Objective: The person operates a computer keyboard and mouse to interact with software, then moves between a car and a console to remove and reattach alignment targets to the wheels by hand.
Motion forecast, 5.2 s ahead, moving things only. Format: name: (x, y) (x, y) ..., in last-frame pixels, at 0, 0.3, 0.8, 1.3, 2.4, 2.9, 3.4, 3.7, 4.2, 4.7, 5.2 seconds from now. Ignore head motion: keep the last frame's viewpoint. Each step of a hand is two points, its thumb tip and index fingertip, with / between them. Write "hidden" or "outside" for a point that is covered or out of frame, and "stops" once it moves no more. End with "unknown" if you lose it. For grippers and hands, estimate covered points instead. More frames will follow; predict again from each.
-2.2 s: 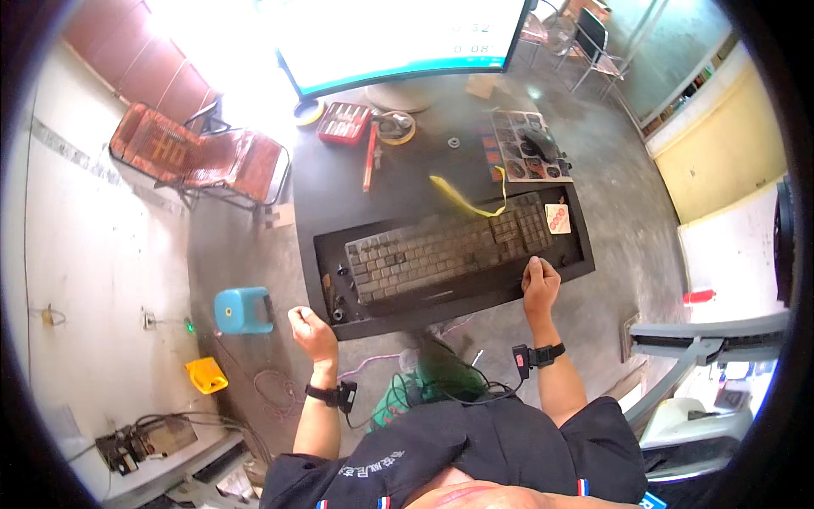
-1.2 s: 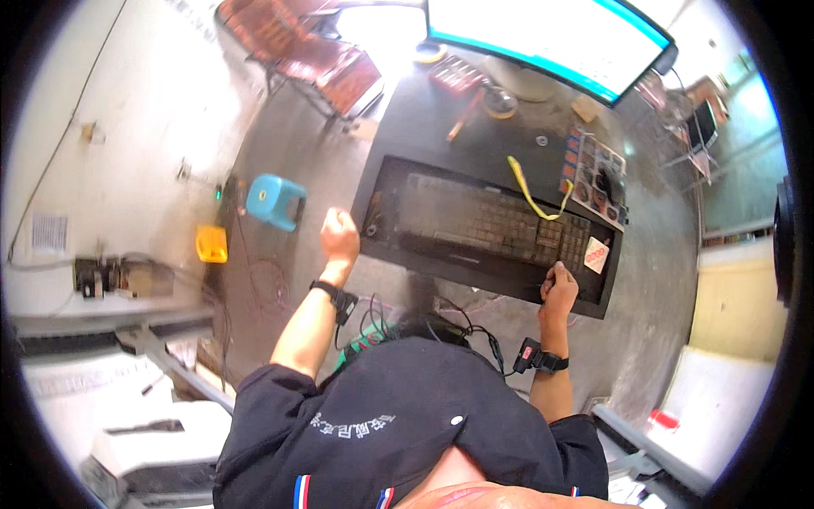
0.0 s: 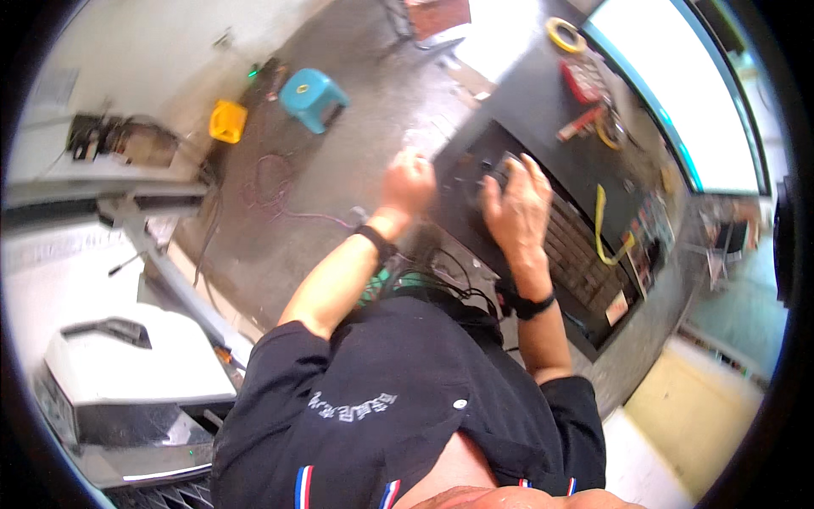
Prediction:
lift lock-release lever with black grip: (121, 267) (121, 267) (121, 267) (121, 267) hidden (131, 212) stops
left hand: (420, 156)/(421, 159) (437, 154)/(432, 153) (291, 81)/(290, 87) (143, 198)/(149, 204) (164, 268)/(169, 267) (166, 268)/(170, 265) (165, 267)/(168, 265) (161, 267)/(165, 265) (187, 238)/(192, 244) (336, 152)/(329, 139) (309, 175)/(307, 169)
right hand: (492, 180)/(515, 162) (502, 176)/(518, 164) (377, 55)/(395, 43) (218, 29)/(221, 27) (132, 268)/(135, 270) (143, 208)/(150, 198) (155, 212)/(161, 205) (143, 187)/(145, 181) (148, 164)/(150, 160) stops

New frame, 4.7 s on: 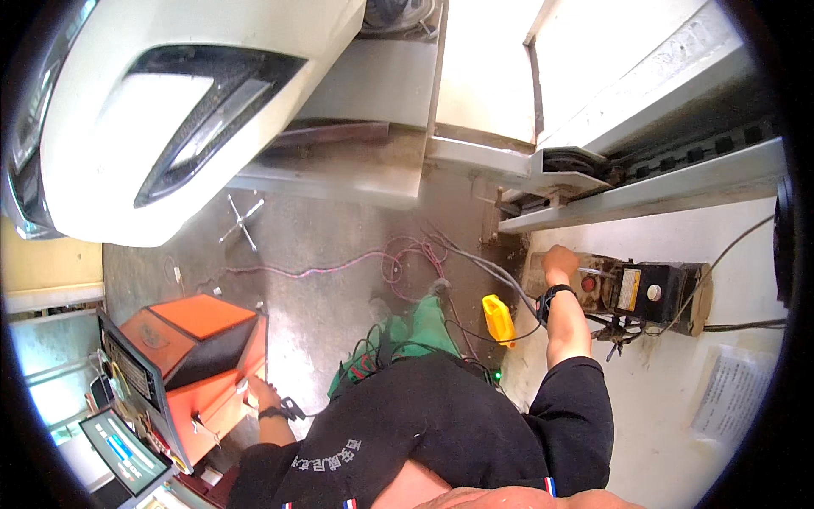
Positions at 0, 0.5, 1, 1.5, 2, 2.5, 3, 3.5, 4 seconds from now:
left hand: (250, 375)/(258, 383) (248, 356)/(254, 359) (250, 355)/(248, 356) (258, 365)/(256, 362) (247, 352)/(249, 356) (241, 364)/(249, 364) (245, 360)/(249, 358) (238, 359)/(247, 359) (237, 351)/(244, 351)

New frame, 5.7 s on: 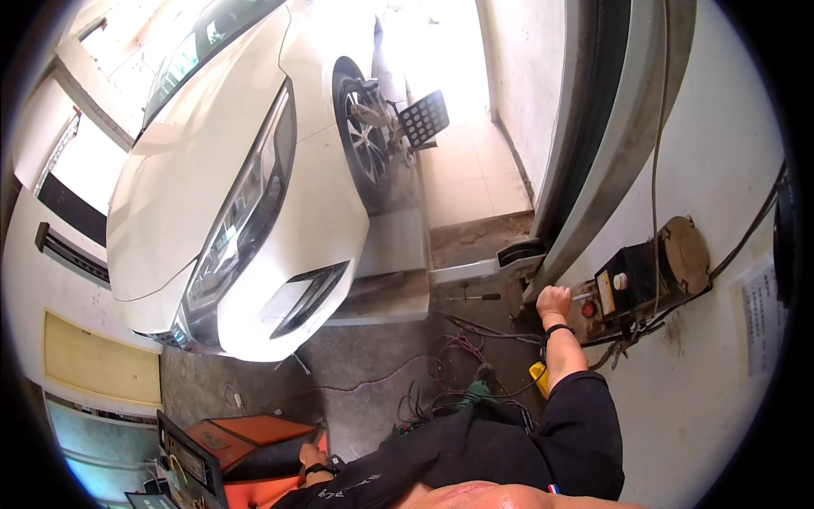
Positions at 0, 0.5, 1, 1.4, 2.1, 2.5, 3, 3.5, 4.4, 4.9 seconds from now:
metal hydraulic pump lever with ball knob: (577, 298) (580, 296) (582, 293) (583, 291) (588, 289) (586, 287) (587, 284) stops
left hand: (319, 452)/(317, 451) (315, 447)/(313, 444) (303, 437)/(304, 442) (296, 437)/(299, 443) (289, 439)/(298, 442) (288, 438)/(296, 436) (290, 444)/(292, 439) (285, 449)/(290, 446) (282, 445)/(285, 445) (267, 432)/(272, 430)
right hand: (547, 292)/(547, 296) (548, 289)/(550, 292) (550, 287)/(551, 291) (549, 286)/(551, 290) (550, 284)/(553, 288) (551, 284)/(552, 287) (548, 278)/(552, 284) (549, 277)/(554, 284) stops

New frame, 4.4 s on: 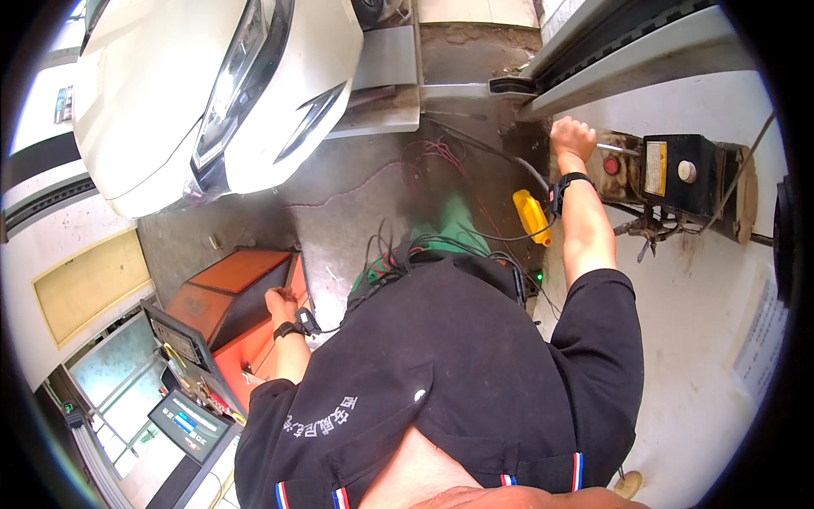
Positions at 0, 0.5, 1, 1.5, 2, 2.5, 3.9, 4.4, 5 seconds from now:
left hand: (278, 287)/(281, 286) (261, 276)/(265, 273) (270, 144)/(272, 134) outside outside outside outside outside outside
right hand: (563, 120)/(567, 128) (567, 119)/(569, 127) (561, 128)/(564, 137) (547, 118)/(553, 120) outside outside outside outside unknown

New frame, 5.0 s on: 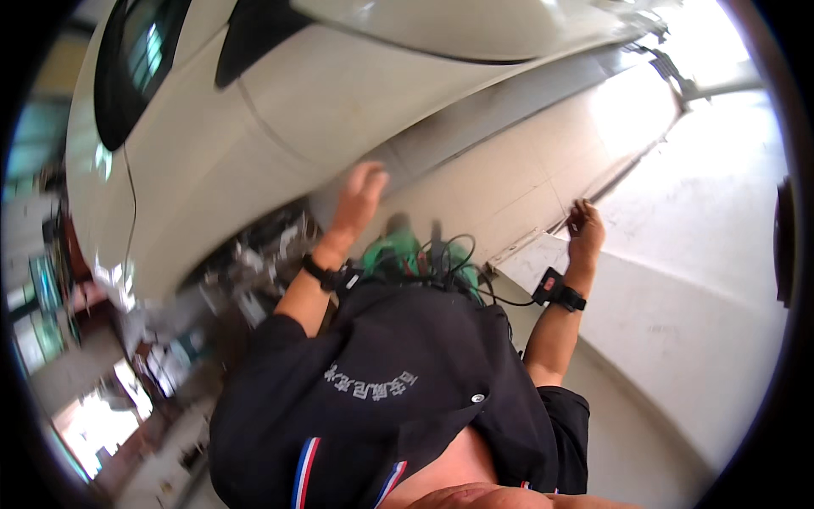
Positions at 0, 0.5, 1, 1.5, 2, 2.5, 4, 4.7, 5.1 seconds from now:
left hand: (379, 177)/(379, 171) (423, 236)/(412, 226) (487, 168)/(479, 156) (512, 15)/(515, 19) outside outside outside stops
right hand: (588, 203)/(582, 198) (571, 117)/(561, 113) (615, 29)/(602, 21) unknown

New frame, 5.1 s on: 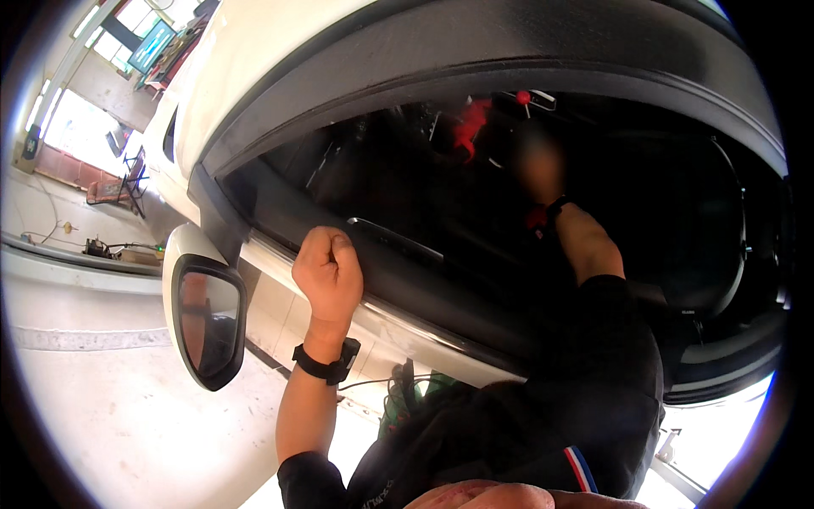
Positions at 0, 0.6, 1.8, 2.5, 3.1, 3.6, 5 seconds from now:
steering wheel holder with red knob and disc: (542, 104) (571, 133) (208, 432) (114, 345) (96, 273) (94, 218) (119, 124)
left hand: (335, 237)/(342, 244) (344, 222)/(352, 222) (190, 430)/(198, 438) (109, 358)/(115, 363) (92, 280)/(94, 283) (91, 233)/(92, 232) (117, 143)/(121, 138)
right hand: (525, 152)/(526, 137) (575, 162)/(574, 131) (245, 421)/(232, 405) (151, 355)/(142, 345) (121, 282)/(116, 269) (112, 222)/(108, 215) (139, 121)/(138, 118)

